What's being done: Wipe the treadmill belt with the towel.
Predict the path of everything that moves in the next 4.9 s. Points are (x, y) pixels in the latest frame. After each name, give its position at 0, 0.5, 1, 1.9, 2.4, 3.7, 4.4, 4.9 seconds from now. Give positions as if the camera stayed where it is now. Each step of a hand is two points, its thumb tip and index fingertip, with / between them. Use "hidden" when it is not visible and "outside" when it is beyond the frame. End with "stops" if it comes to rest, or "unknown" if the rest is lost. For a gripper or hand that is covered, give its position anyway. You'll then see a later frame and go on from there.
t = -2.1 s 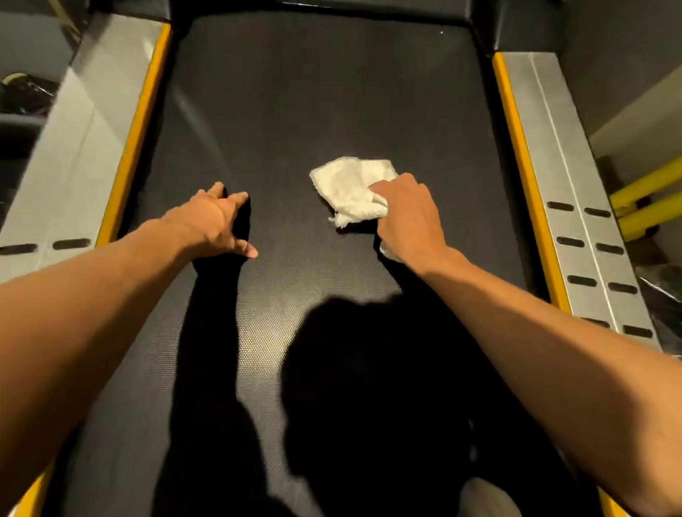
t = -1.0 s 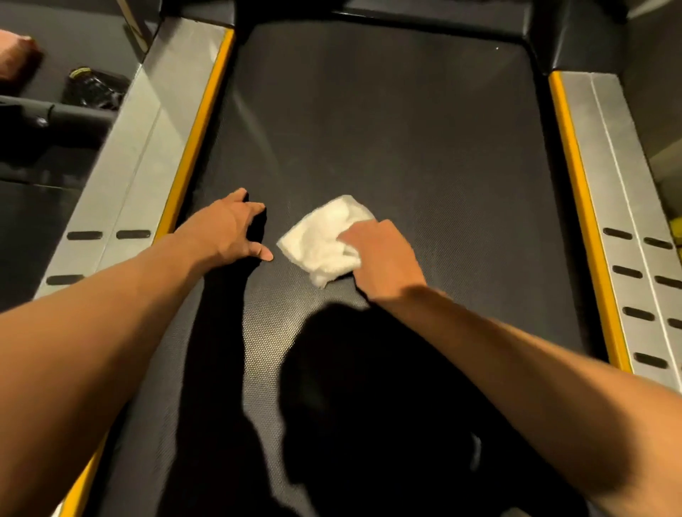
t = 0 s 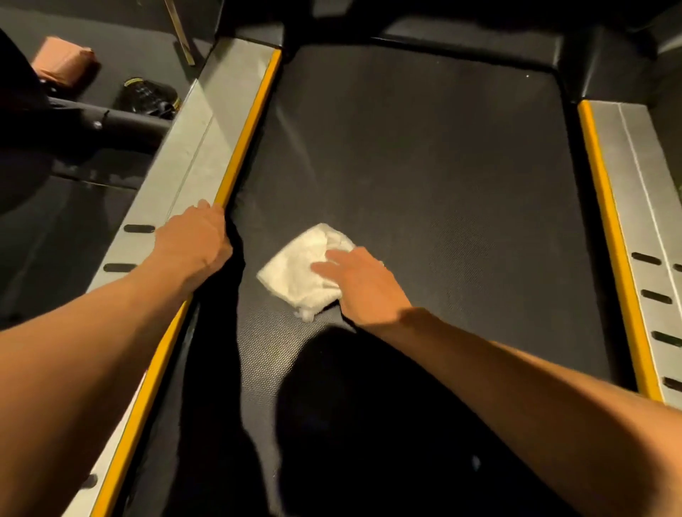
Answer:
white towel: (307, 271) (293, 279) (283, 255) (261, 270) (256, 263) (351, 275) (396, 313) (421, 321)
left hand: (219, 235)/(209, 218) (209, 248)/(213, 202) (208, 245)/(212, 195) (196, 268)/(203, 214) (193, 271)/(202, 216) (290, 257)/(299, 229) (342, 258)/(353, 233) (369, 265)/(375, 248)
right hand: (346, 288)/(314, 260) (334, 290)/(301, 267) (322, 261)/(286, 238) (299, 273)/(267, 249) (297, 267)/(262, 245) (390, 295)/(363, 274) (429, 329)/(402, 303) (458, 337)/(433, 302)

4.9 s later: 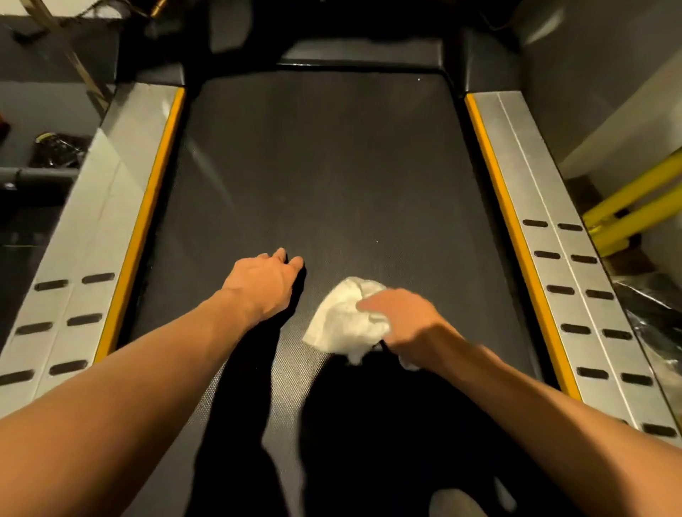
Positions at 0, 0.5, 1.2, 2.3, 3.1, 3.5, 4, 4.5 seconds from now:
white towel: (347, 319) (400, 277) (424, 295) (375, 287) (283, 259) (239, 280) (228, 291) (179, 342)
left hand: (289, 276)/(296, 259) (305, 276)/(322, 249) (317, 282)/(325, 249) (282, 303)/(299, 249) (201, 334)/(221, 270) (162, 353)/(175, 286) (127, 335)/(106, 286) (103, 325)/(101, 306)
right hand: (382, 326)/(356, 298) (435, 306)/(411, 281) (457, 308)/(438, 286) (386, 308)/(365, 288) (306, 276)/(278, 258) (269, 296)/(235, 273) (252, 305)/(230, 291) (226, 347)/(192, 346)

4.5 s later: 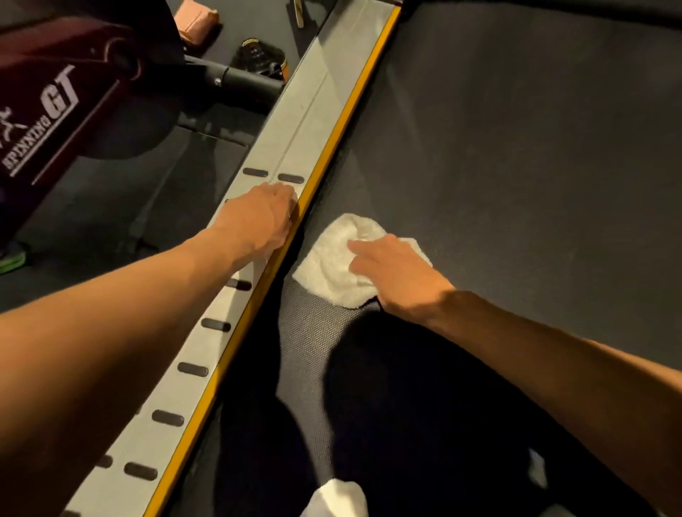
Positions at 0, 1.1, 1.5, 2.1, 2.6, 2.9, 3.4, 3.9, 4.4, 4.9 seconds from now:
white towel: (343, 260) (331, 239) (342, 274) (351, 260) (368, 273) (374, 340) (413, 302) (485, 317) (512, 381) (510, 435)
left hand: (293, 221)/(292, 204) (282, 270)/(279, 231) (270, 282)/(284, 239) (279, 276)/(280, 238) (274, 277)/(277, 242) (275, 278)/(278, 238) (277, 278)/(278, 236) (323, 346)/(345, 310) (371, 365)/(378, 320) (403, 414)/(405, 362)
right hand: (381, 282)/(352, 268) (351, 268)/(330, 246) (389, 287)/(372, 283) (395, 250)/(365, 230) (409, 296)/(378, 263) (419, 363)/(387, 337) (454, 334)/(427, 311) (504, 360)/(488, 327) (516, 427)/(514, 391) (550, 484)/(522, 444)

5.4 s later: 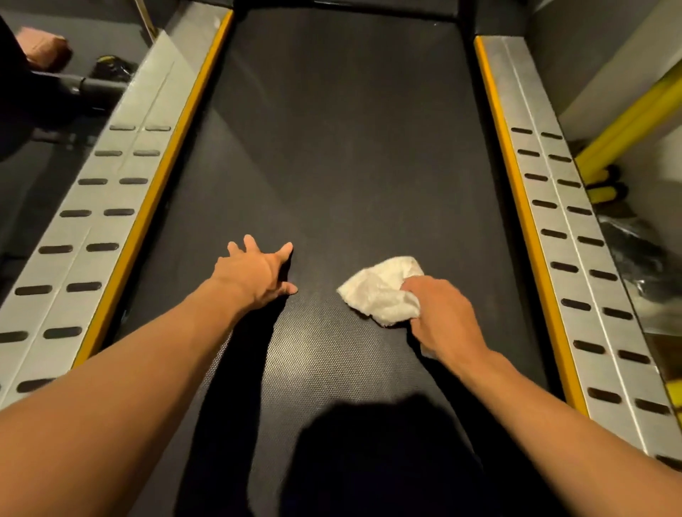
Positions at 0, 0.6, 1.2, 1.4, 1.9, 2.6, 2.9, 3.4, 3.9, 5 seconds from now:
white towel: (386, 291) (438, 306) (446, 260) (357, 330) (282, 335) (241, 276) (196, 283) (171, 292) (147, 358) (279, 331)
left hand: (296, 285)/(288, 241) (299, 285)/(289, 240) (269, 291)/(262, 249) (245, 287)/(241, 265) (201, 306)/(216, 270) (132, 284)/(132, 253) (102, 314)/(108, 286) (83, 310)/(103, 263) (77, 330)/(103, 263) (212, 335)/(205, 283)
right hand: (425, 317)/(409, 309) (477, 332)/(453, 303) (468, 293)/(456, 264) (395, 355)/(359, 328) (316, 351)/(286, 341) (272, 292)/(238, 267) (241, 291)/(195, 276) (186, 303)/(163, 287) (178, 398)/(154, 387) (334, 360)/(294, 334)

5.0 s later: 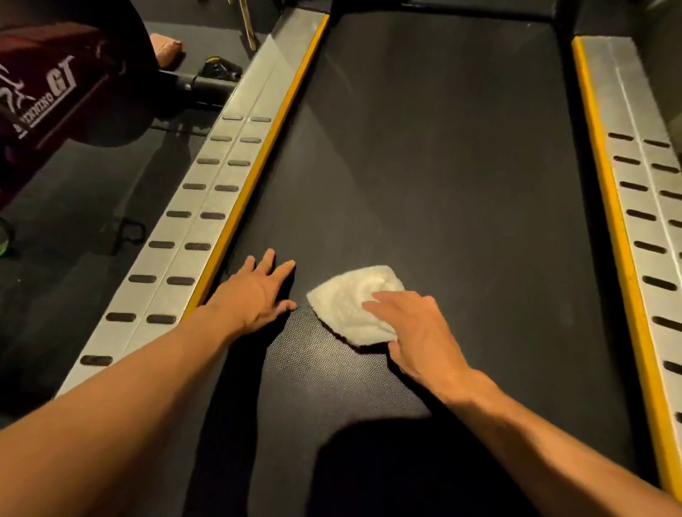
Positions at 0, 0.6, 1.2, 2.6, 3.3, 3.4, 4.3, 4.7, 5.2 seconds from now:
white towel: (355, 305) (376, 391) (390, 417) (534, 368) (509, 472) (555, 421) (390, 394) (357, 499) (390, 434)
left hand: (294, 302)/(290, 257) (321, 370)/(307, 308) (315, 386)/(310, 317) (359, 420)/(344, 346) (343, 433)/(331, 362) (335, 447)/(326, 369) (276, 459)/(272, 375) stops
right hand: (404, 339)/(368, 310) (414, 430)/(382, 406) (428, 459)/(397, 431) (565, 398)/(548, 370) (545, 507)/(515, 465) (577, 461)/(561, 425) (431, 434)/(397, 397) (366, 512)/(346, 495) (376, 476)/(357, 428)

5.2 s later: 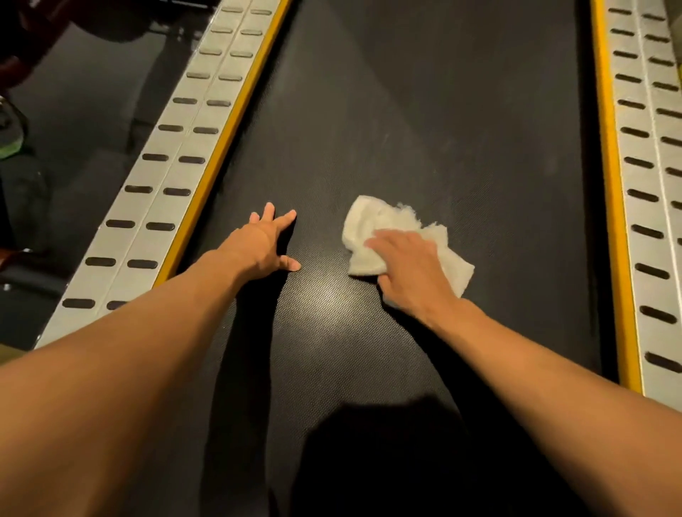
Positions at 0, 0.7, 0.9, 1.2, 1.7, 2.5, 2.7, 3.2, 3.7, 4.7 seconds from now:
white towel: (394, 243) (314, 268) (334, 226) (286, 264) (251, 272) (262, 235) (232, 307) (261, 310) (324, 298) (413, 262)
left hand: (297, 264)/(293, 206) (235, 260)/(232, 224) (225, 265)/(227, 227) (219, 268)/(232, 227) (175, 264)/(177, 219) (155, 263)/(177, 212) (150, 269)/(175, 212) (169, 272)/(182, 218) (233, 283)/(257, 242) (291, 279)/(288, 237)
right hand: (381, 276)/(366, 242) (316, 280)/(303, 254) (328, 235)/(332, 214) (291, 264)/(281, 236) (268, 275)/(251, 261) (267, 246)/(247, 231) (239, 310)/(209, 296) (275, 317)/(242, 305) (324, 297)/(305, 292) (411, 274)/(393, 254)

